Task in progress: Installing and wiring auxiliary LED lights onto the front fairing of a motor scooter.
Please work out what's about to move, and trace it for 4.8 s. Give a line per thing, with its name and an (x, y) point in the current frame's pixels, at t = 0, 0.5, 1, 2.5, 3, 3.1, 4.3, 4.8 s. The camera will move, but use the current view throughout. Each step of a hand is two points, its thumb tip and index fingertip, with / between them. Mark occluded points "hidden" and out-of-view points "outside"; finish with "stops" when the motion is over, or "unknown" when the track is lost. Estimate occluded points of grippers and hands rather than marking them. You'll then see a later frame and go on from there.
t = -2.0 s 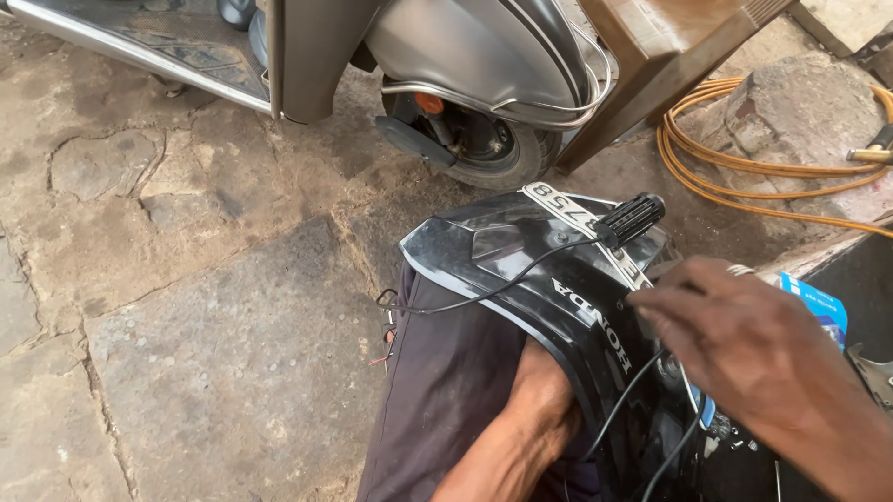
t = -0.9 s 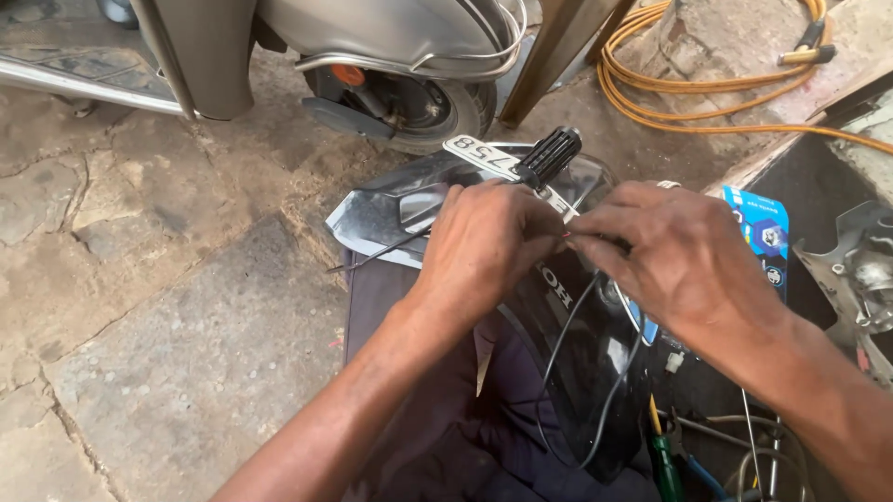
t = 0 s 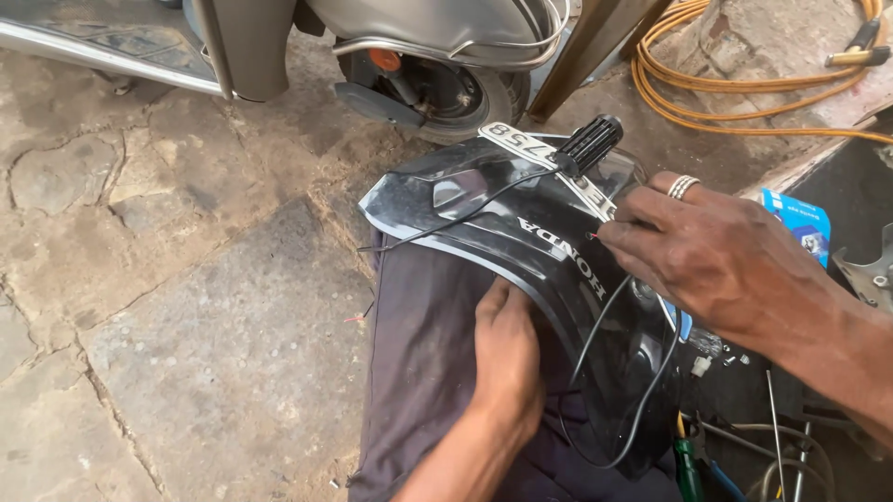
black LED light wire with red tip: (458, 220) (458, 220) (458, 220) (458, 220) (458, 220) (458, 220) (471, 220) (383, 92)
black LED light wire with red tip: (575, 376) (572, 384) (571, 379) (576, 372) (592, 357) (571, 363) (382, 417) (407, 367)
left hand: (521, 278)/(543, 260) (559, 279)/(572, 273) (563, 275)/(571, 270) (560, 269)/(558, 250) (532, 380)/(526, 376) unknown
right hand: (609, 270)/(606, 230) (612, 273)/(602, 235) (624, 278)/(598, 240) (604, 266)/(598, 223) (620, 350)/(652, 306) (670, 277)/(684, 236) (399, 309)/(390, 284) unknown

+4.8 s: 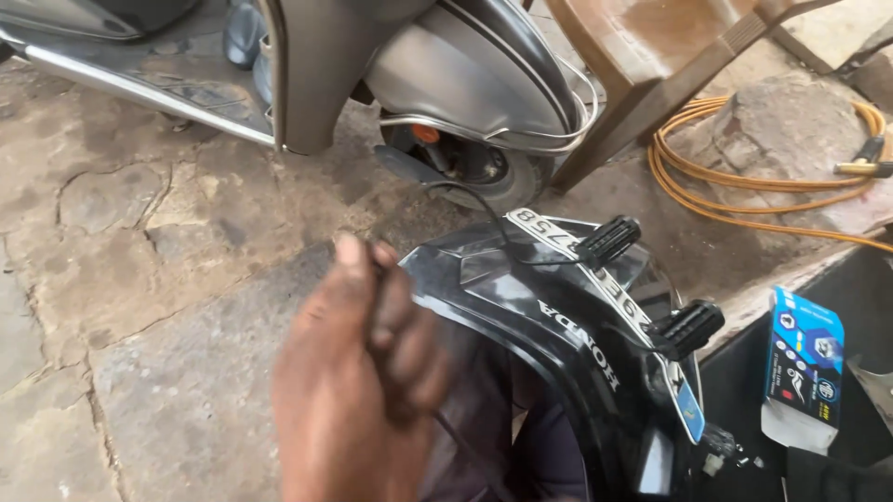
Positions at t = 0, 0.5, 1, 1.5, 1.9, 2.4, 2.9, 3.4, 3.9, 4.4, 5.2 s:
black LED light wire with red tip: (467, 195) (500, 185) (561, 263) (709, 180) (557, 265) (647, 238) (657, 253) (661, 260) (665, 260) (664, 263) (643, 255)
black LED light wire with red tip: (453, 435) (545, 409) hidden hidden hidden (630, 336) hidden hidden hidden hidden hidden
left hand: (332, 250)/(379, 265) (421, 204)/(464, 190) (489, 171)/(535, 137) (709, 372)/(718, 317) (680, 333)/(676, 318) (524, 375)/(530, 365) (570, 344)/(566, 324) (550, 329)/(565, 318) (536, 334)/(566, 325) (578, 341)/(574, 323) (569, 332)/(572, 307)

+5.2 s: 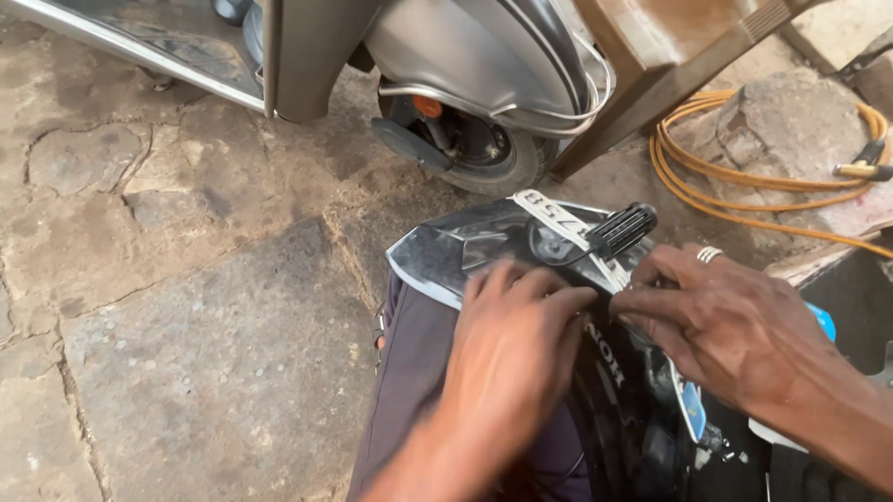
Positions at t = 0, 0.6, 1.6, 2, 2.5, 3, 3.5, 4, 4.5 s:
black LED light wire with red tip: (656, 243) (677, 247) (689, 250) (699, 244) (682, 228) (679, 231) (686, 228) stops
left hand: (580, 318)/(584, 292) (620, 317)/(616, 311) (626, 315)/(630, 307) (627, 304)/(627, 295) (616, 308)/(618, 296) (609, 300)/(615, 293) (614, 305)/(620, 295) (598, 291)/(605, 285) (598, 300)/(604, 289)
right hand: (647, 332)/(619, 306) (657, 337)/(646, 309) (646, 330)/(647, 307) (659, 326)/(660, 295) (647, 335)/(637, 294) (652, 341)/(642, 306) (650, 338)/(637, 303) (644, 329)/(636, 308) (644, 325)/(630, 300)

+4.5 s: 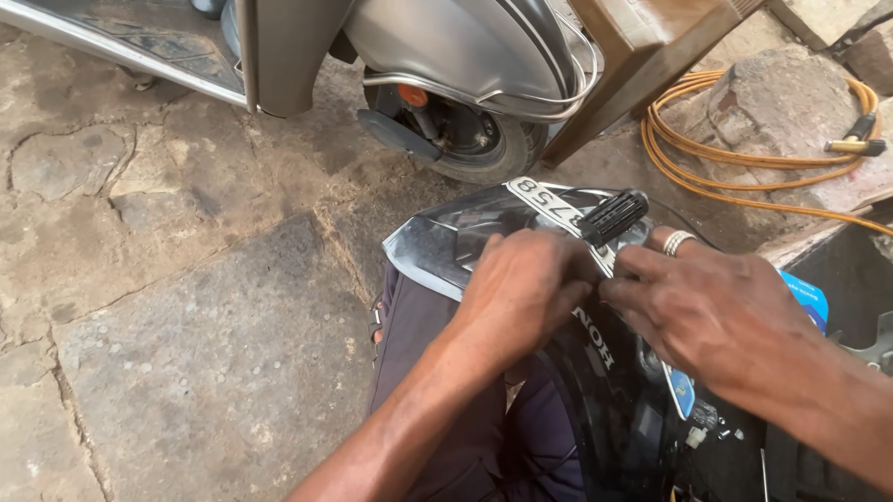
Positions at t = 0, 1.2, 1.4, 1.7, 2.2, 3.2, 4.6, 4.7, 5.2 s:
black LED light wire with red tip: (670, 213) (665, 238) (654, 236) (653, 243) (672, 232) (674, 232) (674, 226) (673, 216) (687, 220)
left hand: (581, 294)/(587, 283) (545, 285)/(537, 266) (525, 357)/(513, 343) (524, 351)/(499, 326) (589, 281)/(605, 284) (597, 290)/(608, 283) (585, 304)/(595, 291) (586, 303)/(599, 291) (589, 306)/(591, 292)
right hand: (627, 317)/(613, 292) (634, 328)/(618, 293) (628, 322)/(625, 298) (640, 318)/(627, 290) (634, 321)/(630, 296) (645, 312)/(652, 290) (636, 316)/(636, 294) (638, 316)/(635, 294) (644, 329)/(629, 301)

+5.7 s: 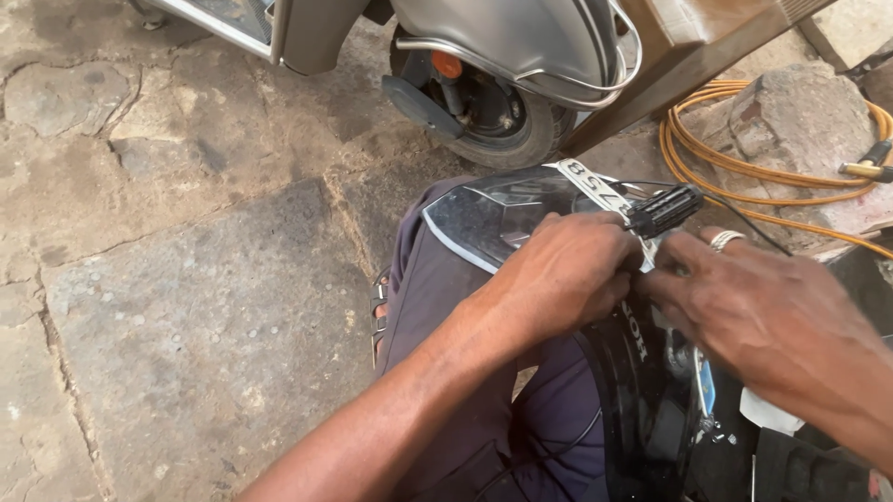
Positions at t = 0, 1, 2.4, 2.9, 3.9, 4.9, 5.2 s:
black Honda front fairing with number plate and LED lights: (632, 314) (632, 314) (607, 290) stops
black LED light wire with red tip: (739, 218) (739, 226) (708, 224) (710, 231) (691, 228) (624, 189) (643, 198)
left hand: (619, 282)/(623, 269) (618, 278)/(616, 268) (599, 315)/(595, 300) (597, 313)/(601, 312) (600, 316)/(602, 310) (605, 319)/(607, 311) (610, 316)/(608, 312)
right hand: (673, 319)/(658, 290) (658, 311)/(660, 282) (671, 316)/(641, 285) (659, 314)/(649, 290) (690, 310)/(648, 284) (679, 314)/(651, 283) (664, 316)/(653, 288)

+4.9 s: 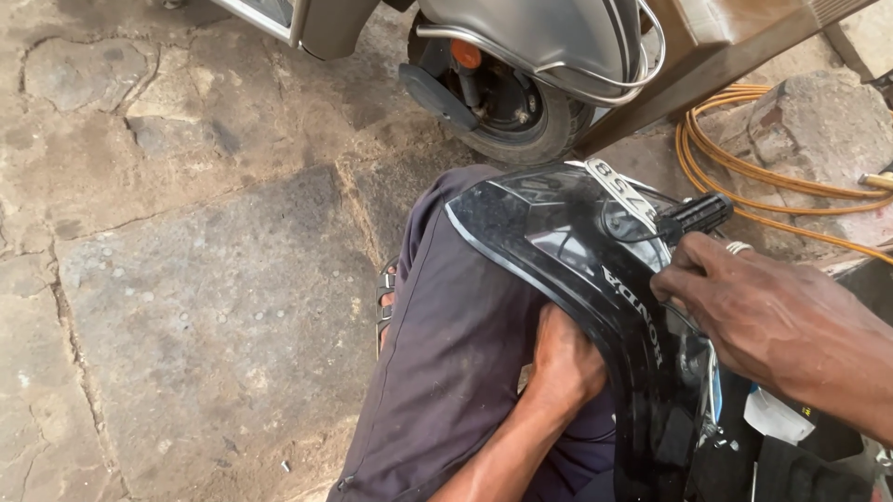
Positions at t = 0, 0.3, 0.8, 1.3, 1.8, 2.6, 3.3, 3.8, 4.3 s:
black Honda front fairing with number plate and LED lights: (632, 293) (630, 291) (631, 291) (623, 293) (623, 244) (646, 248) (686, 221) (601, 265) (621, 262)
black LED light wire with red tip: (649, 187) (666, 196) (706, 190) (797, 225) (541, 164) stops
yellow-shaft screwdriver with green handle: hidden hidden hidden hidden (640, 436) (573, 319) (763, 281) (717, 266) (265, 64)
left hand: (622, 317)/(623, 310) (627, 314)/(624, 310) (627, 324)/(626, 310) (536, 340)/(555, 331) (596, 293)/(586, 287) (611, 352)/(567, 281) (561, 280)/(622, 236) (511, 423)/(533, 395) (651, 421)/(593, 392)
right hand: (697, 315)/(669, 284) (682, 316)/(671, 289) (693, 323)/(662, 293) (806, 253)/(801, 240) (682, 454)/(695, 446) (619, 410)/(630, 383) (738, 322)/(727, 332) (688, 367)/(703, 346) (629, 464)/(605, 413)

